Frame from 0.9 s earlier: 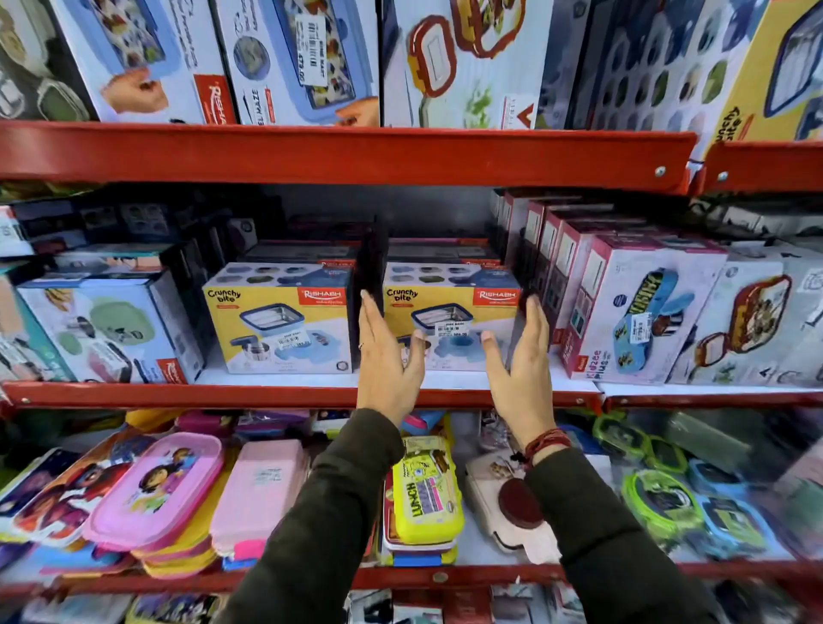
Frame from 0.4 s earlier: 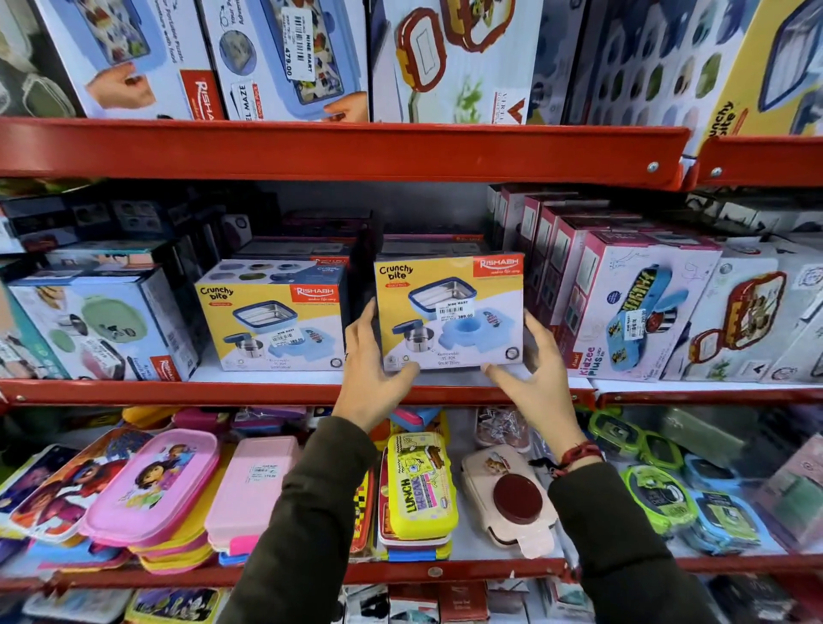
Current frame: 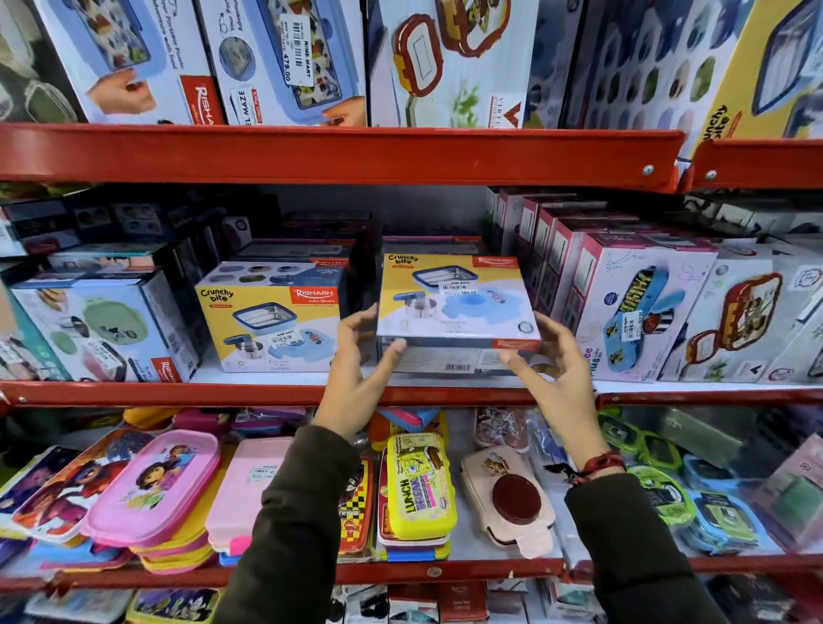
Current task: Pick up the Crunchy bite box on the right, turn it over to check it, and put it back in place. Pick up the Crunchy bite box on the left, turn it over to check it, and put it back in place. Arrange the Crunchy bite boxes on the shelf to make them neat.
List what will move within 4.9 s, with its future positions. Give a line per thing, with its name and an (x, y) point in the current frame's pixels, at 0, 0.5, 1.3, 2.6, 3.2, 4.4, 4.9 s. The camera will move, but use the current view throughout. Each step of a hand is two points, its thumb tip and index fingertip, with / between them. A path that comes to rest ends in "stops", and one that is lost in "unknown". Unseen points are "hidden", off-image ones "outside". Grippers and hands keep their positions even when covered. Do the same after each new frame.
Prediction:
Crunchy bite lunch box carton: (273, 318) (273, 318) (273, 318) (263, 312) (285, 315) (262, 331) (262, 331)
left hand: (407, 344)/(379, 312) (392, 332)/(375, 298) (376, 339)/(355, 302) (198, 367)/(175, 306) (223, 326)/(214, 298) (170, 338)/(156, 313) (391, 314)/(361, 282)
right hand: (502, 355)/(529, 316) (489, 358)/(515, 312) (462, 346)/(472, 315) (309, 318)/(337, 313) (324, 339)/(349, 301) (328, 337)/(347, 311) (503, 309)/(521, 293)

